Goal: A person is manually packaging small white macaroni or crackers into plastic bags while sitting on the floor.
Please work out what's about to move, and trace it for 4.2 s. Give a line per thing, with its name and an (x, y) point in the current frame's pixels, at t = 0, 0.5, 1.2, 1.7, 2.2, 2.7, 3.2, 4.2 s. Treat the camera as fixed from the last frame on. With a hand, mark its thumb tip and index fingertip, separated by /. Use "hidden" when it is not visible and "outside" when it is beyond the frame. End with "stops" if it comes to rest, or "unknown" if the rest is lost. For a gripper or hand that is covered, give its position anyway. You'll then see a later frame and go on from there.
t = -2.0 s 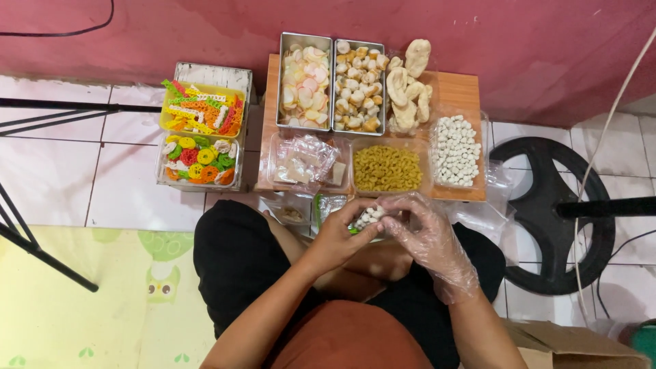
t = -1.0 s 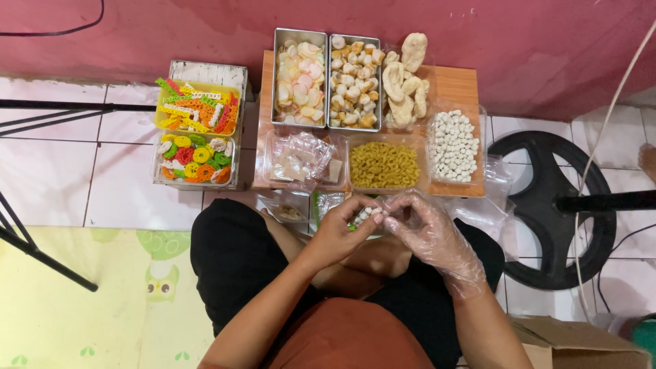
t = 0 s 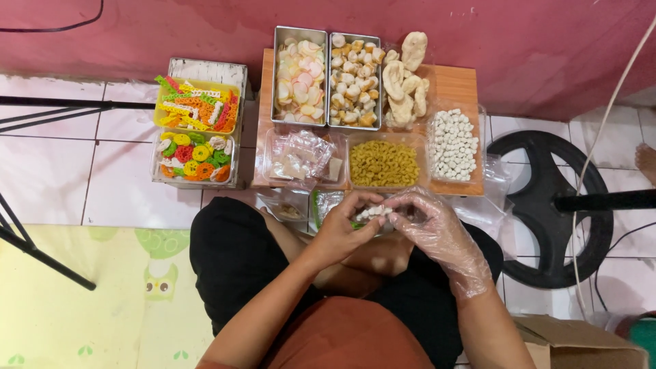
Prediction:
small clear bag of white crackers: (375, 212) (373, 211) (370, 212) (368, 208) (368, 211) (369, 211) (358, 224) hidden
left hand: (380, 220)/(378, 195) (380, 217)/(379, 196) (379, 218)/(381, 199) (376, 216)/(379, 193) (380, 217)/(381, 189) (381, 216)/(381, 188) (372, 227)/(373, 209) (271, 220)/(273, 211)
right hand: (388, 216)/(386, 207) (387, 217)/(388, 208) (391, 213)/(394, 206) (463, 151)/(466, 147) (386, 212)/(385, 200) (386, 212)/(385, 201) (377, 225)/(375, 222) (329, 225)/(326, 212)

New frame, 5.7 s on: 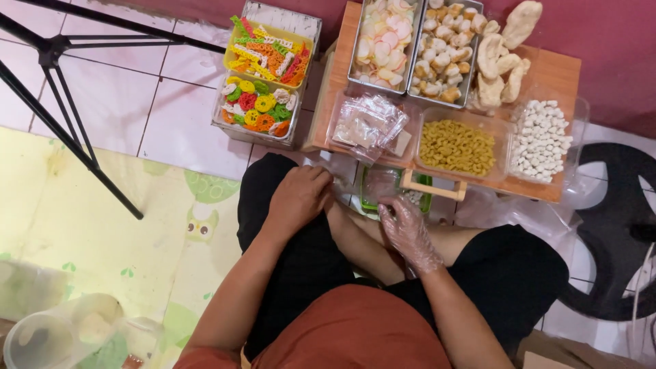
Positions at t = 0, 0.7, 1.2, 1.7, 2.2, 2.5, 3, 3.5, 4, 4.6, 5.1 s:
left hand: (329, 190)/(328, 185) (328, 185)/(327, 182) (300, 145)/(304, 147) (306, 145)/(305, 148) (304, 146)/(304, 148) (304, 144)/(304, 148) (301, 145)/(303, 149) (387, 222)/(389, 211) (394, 218)/(394, 214) (396, 218)/(397, 216) (395, 214)/(385, 210)
right hand: (379, 207)/(378, 200) (384, 212)/(382, 207) (478, 196)/(482, 191) (395, 204)/(403, 209) (400, 189)/(402, 180) (380, 188)/(402, 180) (390, 192)/(395, 181) (411, 221)/(410, 215) (404, 224)/(404, 217) (405, 224)/(404, 221) (404, 218)/(407, 214)

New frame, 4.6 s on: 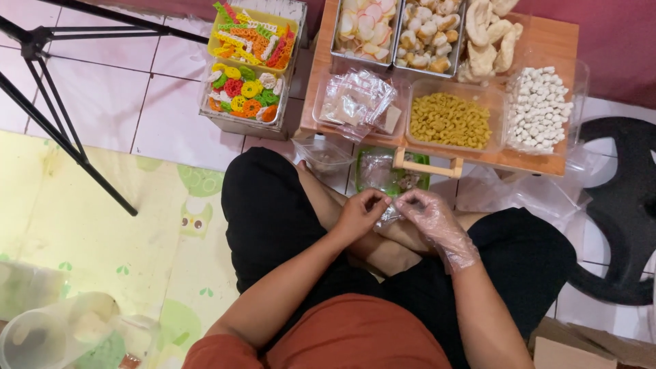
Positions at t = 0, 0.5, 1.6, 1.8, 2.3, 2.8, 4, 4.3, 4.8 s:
large clear zip bag of mixed crackers: (324, 156) (324, 156) (324, 156) (324, 156) (328, 167) (339, 214) (325, 163) (321, 157) (324, 155)
left hand: (387, 200)/(389, 198) (386, 195)/(375, 193) (377, 199)/(374, 197) (378, 203)/(376, 200) (310, 169)/(315, 164) (286, 216)/(276, 220) (308, 164)/(303, 161) (304, 158)/(303, 154) (310, 153)/(308, 150)
right hand: (396, 205)/(396, 202) (396, 200)/(399, 195) (387, 201)/(383, 198) (383, 213)/(385, 206) (387, 208)/(391, 205) (390, 208)/(393, 207) (388, 210)/(393, 210) (391, 205)/(396, 208) (375, 175)/(377, 181)

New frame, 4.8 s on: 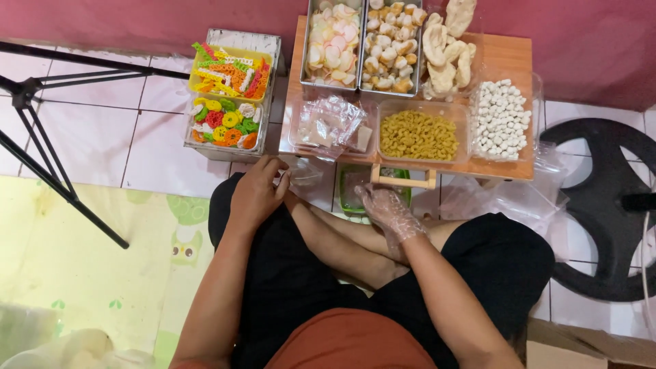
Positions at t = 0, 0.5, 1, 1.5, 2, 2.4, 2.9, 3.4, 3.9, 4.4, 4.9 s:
beige seasoning sachet: (362, 137) (362, 137) (362, 137) (362, 137) (362, 137) (358, 128) (352, 115) (330, 136) hidden hidden hidden
left hand: (289, 174)/(287, 171) (290, 169)/(286, 165) (290, 167)/(286, 166) (291, 169)/(285, 171) (289, 169)/(285, 160) (287, 169)/(284, 161) (288, 169)/(284, 161) (283, 173)/(285, 159) (279, 175)/(283, 157) (282, 173)/(284, 162) (283, 171)/(285, 163)
right hand: (358, 190)/(362, 195) (364, 201)/(366, 192) (366, 194)/(371, 191) (368, 195)/(375, 192) (347, 220)/(354, 219) (347, 126)/(359, 97) (362, 115)/(363, 107) (336, 138)/(335, 129) (286, 167)/(296, 162) (350, 142)/(355, 117) (356, 127)/(357, 123)

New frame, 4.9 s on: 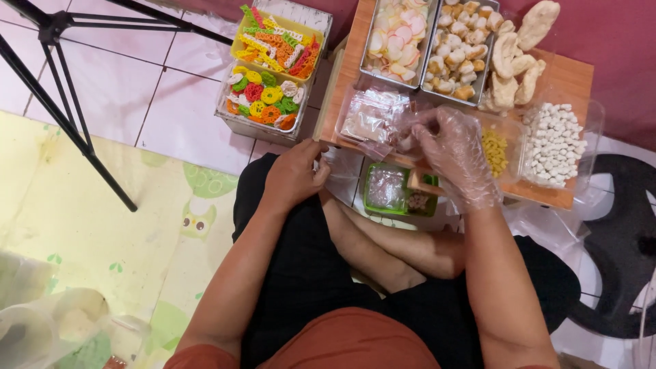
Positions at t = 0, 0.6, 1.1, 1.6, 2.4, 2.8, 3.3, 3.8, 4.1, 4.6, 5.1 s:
clear seasoning packet: hidden hidden hidden (411, 118) (361, 161) (343, 185) hidden hidden hidden hidden hidden
left hand: (325, 162)/(327, 154) (325, 163)/(326, 153) (324, 162)/(326, 154) (323, 163)/(328, 152) (321, 165)/(327, 147) (327, 165)/(325, 162) (331, 173)/(327, 174) (331, 166)/(335, 160) (322, 151)/(328, 146) unknown
right hand: (414, 130)/(416, 125) (414, 126)/(407, 123) (412, 111)/(410, 99) (435, 100)/(440, 90) (354, 165)/(356, 154) (350, 182)/(349, 172) (374, 197)/(372, 187) (419, 223)/(427, 220) (409, 208)/(416, 207) (397, 208)/(400, 204) (360, 183)/(358, 178)

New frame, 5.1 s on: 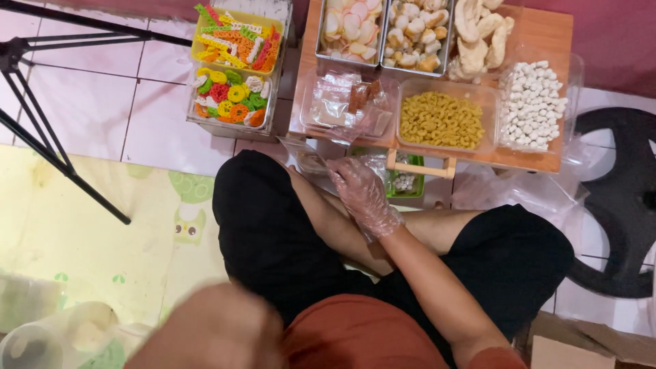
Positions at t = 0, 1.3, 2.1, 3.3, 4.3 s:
large clear zip bag of mixed crackers: (310, 160) (382, 193) (389, 201) (584, 205) outside
left hand: (273, 363)/(243, 354) (358, 160)/(360, 156) (362, 167)/(363, 164) (365, 161)/(370, 155) (382, 203)/(383, 200)
right hand: (332, 170)/(330, 165) (430, 171)/(434, 166) (438, 172)/(442, 180) (638, 252)/(632, 257) outside

